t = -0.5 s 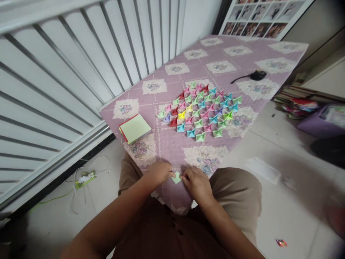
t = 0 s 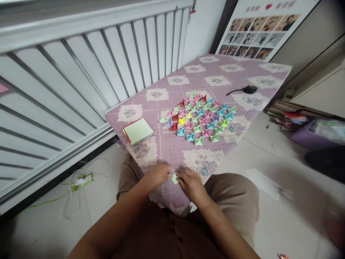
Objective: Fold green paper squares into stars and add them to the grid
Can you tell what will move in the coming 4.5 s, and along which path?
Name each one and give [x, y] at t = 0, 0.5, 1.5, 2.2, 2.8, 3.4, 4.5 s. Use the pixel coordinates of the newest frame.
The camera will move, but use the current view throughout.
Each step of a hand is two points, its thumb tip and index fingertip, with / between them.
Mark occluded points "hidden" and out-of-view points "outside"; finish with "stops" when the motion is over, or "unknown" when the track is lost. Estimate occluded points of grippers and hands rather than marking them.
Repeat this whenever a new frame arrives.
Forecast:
left hand: [171, 176]/[169, 175] [174, 181]/[176, 178] [175, 179]/[176, 179] [175, 176]/[177, 178] [172, 179]/[172, 179] [172, 177]/[172, 178] [171, 179]/[170, 180]

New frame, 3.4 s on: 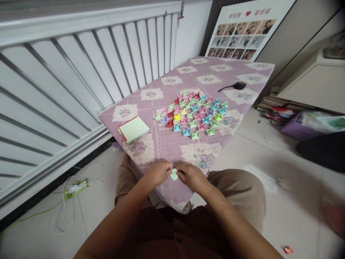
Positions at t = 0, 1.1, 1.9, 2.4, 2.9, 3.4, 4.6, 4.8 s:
left hand: [171, 171]/[171, 173] [170, 174]/[169, 176] [169, 179]/[172, 176] [170, 179]/[174, 176] [169, 181]/[173, 175] [167, 179]/[170, 174] [170, 174]/[171, 173] [172, 173]/[173, 173]

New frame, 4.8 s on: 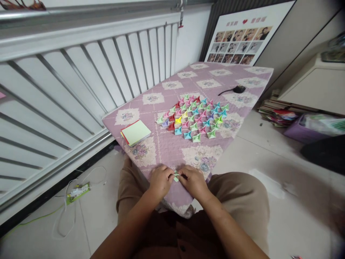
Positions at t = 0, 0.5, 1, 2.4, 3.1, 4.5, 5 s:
left hand: [174, 175]/[174, 175] [172, 174]/[174, 177] [174, 175]/[176, 176] [164, 173]/[167, 174] stops
right hand: [178, 176]/[179, 176] [179, 174]/[181, 178] [180, 175]/[180, 178] [185, 172]/[186, 174] [185, 174]/[179, 173] [181, 174]/[177, 174] [182, 175]/[177, 175]

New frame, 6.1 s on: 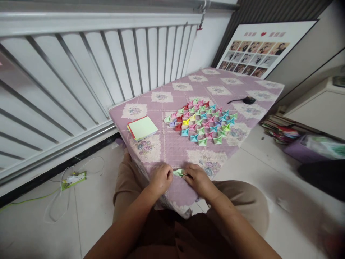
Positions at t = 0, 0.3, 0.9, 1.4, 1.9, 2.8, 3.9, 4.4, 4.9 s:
left hand: [169, 173]/[172, 174] [172, 174]/[178, 170] [174, 176]/[177, 177] [176, 174]/[176, 176] [178, 173]/[178, 173] [177, 172]/[178, 173] [172, 178]/[176, 170] [172, 174]/[176, 173] [172, 175]/[175, 173]
right hand: [184, 175]/[183, 176] [184, 176]/[183, 176] [183, 178]/[184, 176] [183, 173]/[182, 174] [184, 173]/[182, 173] [186, 171]/[182, 173] [190, 175]/[186, 169] [189, 172]/[185, 171] [187, 177]/[185, 165]

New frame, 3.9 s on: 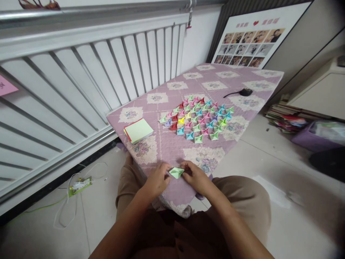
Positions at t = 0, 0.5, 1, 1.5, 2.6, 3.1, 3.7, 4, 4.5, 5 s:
light green origami star: [176, 173] [176, 172] [176, 172] [175, 171] [175, 172] [178, 172] [177, 172] [177, 172] [201, 158] [212, 147]
left hand: [167, 178]/[171, 169] [168, 174]/[172, 173] [167, 175]/[171, 173] [167, 174]/[171, 173] [165, 172]/[170, 172] [167, 175]/[171, 169] [169, 174]/[172, 172] [169, 174]/[172, 174] [194, 161]/[196, 163] [209, 151]/[209, 152]
right hand: [185, 173]/[181, 168] [184, 171]/[180, 170] [182, 175]/[179, 164] [179, 178]/[173, 162] [178, 176]/[175, 168] [184, 176]/[179, 166] [185, 171]/[181, 170] [193, 168]/[190, 169] [227, 154]/[223, 154] [234, 153]/[229, 154]

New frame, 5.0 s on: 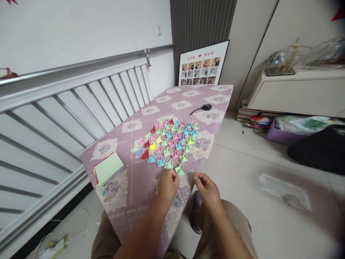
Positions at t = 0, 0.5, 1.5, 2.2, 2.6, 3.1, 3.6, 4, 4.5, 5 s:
left hand: [176, 176]/[176, 178] [176, 174]/[176, 177] [177, 174]/[175, 176] [157, 207]/[163, 201] [140, 224]/[148, 210] [140, 225]/[146, 212] [143, 224]/[147, 215] [113, 191]/[117, 186] [110, 175]/[108, 167] [106, 171]/[109, 169]
right hand: [195, 176]/[193, 176] [191, 172]/[189, 172] [189, 171]/[188, 172] [190, 172]/[188, 172] [188, 172]/[188, 171] [182, 180]/[182, 177] [145, 194]/[144, 187] stops

